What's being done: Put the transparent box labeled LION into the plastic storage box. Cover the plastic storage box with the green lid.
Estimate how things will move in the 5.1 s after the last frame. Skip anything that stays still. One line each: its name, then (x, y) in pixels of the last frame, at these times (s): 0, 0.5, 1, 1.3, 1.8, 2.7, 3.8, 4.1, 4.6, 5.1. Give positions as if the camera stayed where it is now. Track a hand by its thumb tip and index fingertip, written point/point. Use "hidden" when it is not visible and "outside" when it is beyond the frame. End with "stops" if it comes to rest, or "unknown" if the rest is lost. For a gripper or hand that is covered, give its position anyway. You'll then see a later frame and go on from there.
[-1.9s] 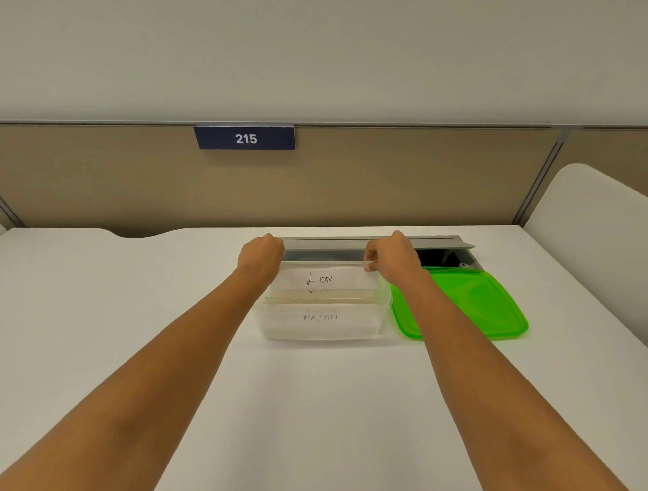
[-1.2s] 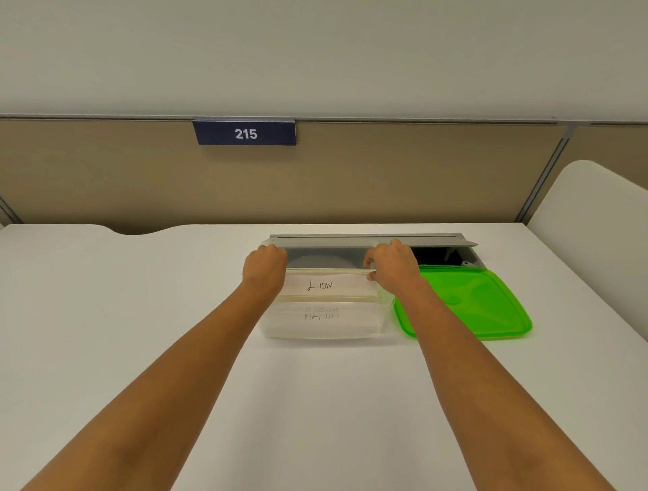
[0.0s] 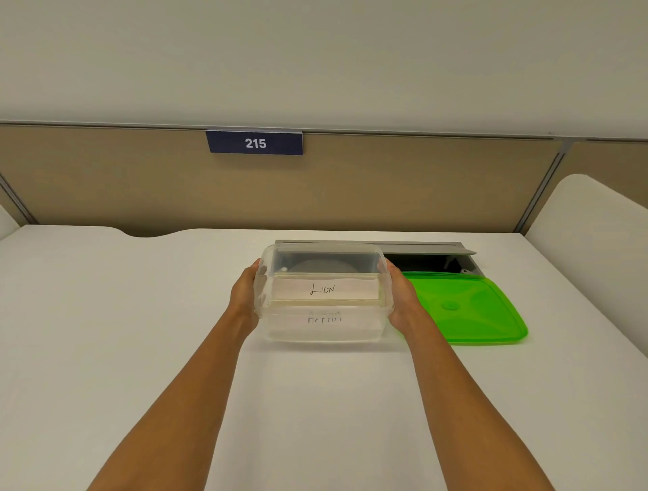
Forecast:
transparent box labeled LION: (325, 289) (311, 306) (264, 380) (249, 407) (256, 406) stops
clear plastic storage box: (324, 296) (310, 316) (257, 399) (244, 426) (251, 421) (252, 417) (247, 428) stops
left hand: (261, 263)/(271, 267) (236, 278)/(245, 282) (157, 354)/(180, 345) (137, 386)/(165, 365) (147, 393)/(172, 361) (147, 389)/(169, 369) (254, 309)/(272, 288) (371, 279)/(374, 267) (390, 286)/(382, 279) (389, 293)/(391, 302)
right hand: (378, 257)/(365, 263) (377, 270)/(360, 275) (352, 344)/(338, 334) (337, 379)/(329, 364) (336, 375)/(328, 363) (344, 382)/(328, 370) (466, 354)/(452, 336) (527, 312)/(511, 303) (504, 291)/(506, 288) (501, 291)/(502, 287)

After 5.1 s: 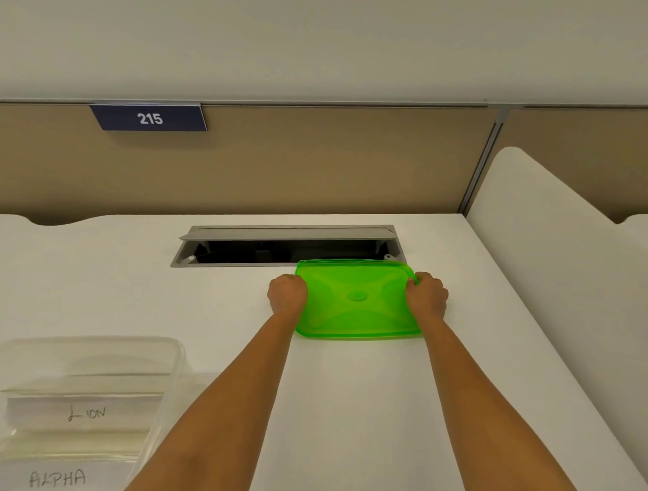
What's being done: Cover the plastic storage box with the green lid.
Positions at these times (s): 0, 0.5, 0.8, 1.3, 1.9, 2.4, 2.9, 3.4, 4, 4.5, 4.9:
green plastic lid: (357, 298) (350, 271) (318, 282) (149, 321) (67, 393) (66, 406) (77, 402) (86, 397) (95, 393) (83, 396) (89, 394)
left hand: (289, 283)/(297, 292) (271, 256)/(283, 254) (198, 257)/(199, 263) (27, 333)/(19, 272) outside outside outside outside outside outside outside
right hand: (414, 279)/(420, 275) (440, 238)/(425, 235) (460, 251)/(428, 263) (261, 292)/(262, 275) (177, 366)/(195, 340) (163, 369)/(189, 345) (178, 360)/(189, 342) (188, 348)/(203, 339) (181, 337)/(218, 348) (173, 342)/(186, 333) (184, 336)/(203, 335)

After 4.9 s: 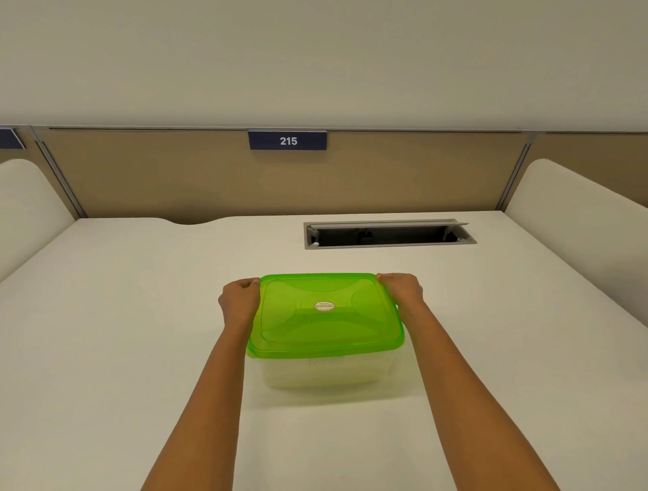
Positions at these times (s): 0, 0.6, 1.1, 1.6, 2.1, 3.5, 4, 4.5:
left hand: (254, 279)/(256, 280) (251, 280)/(253, 280) (252, 281)/(257, 280) (252, 278)/(259, 295) (265, 284)/(259, 289) (249, 316)/(254, 324) (253, 323)/(246, 337) (256, 330)/(243, 341)
right hand: (380, 274)/(381, 279) (374, 278)/(379, 292) (377, 283)/(377, 291) (367, 275)/(382, 286) (367, 275)/(382, 286) (384, 308)/(385, 315) (386, 328)/(387, 329) (386, 328)/(388, 328)

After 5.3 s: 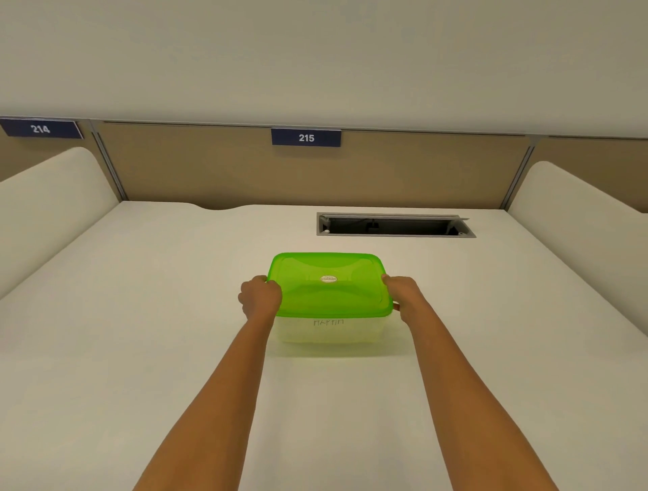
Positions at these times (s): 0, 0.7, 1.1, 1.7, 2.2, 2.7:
left hand: (264, 286)/(264, 280) (279, 253)/(268, 267) (279, 253)/(264, 266) (271, 257)/(279, 268) (285, 283)/(277, 266) (292, 319)/(283, 292)
right hand: (383, 274)/(383, 284) (370, 253)/(386, 269) (371, 255)/(383, 268) (370, 249)/(374, 258) (366, 281)/(378, 266) (373, 314)/(384, 292)

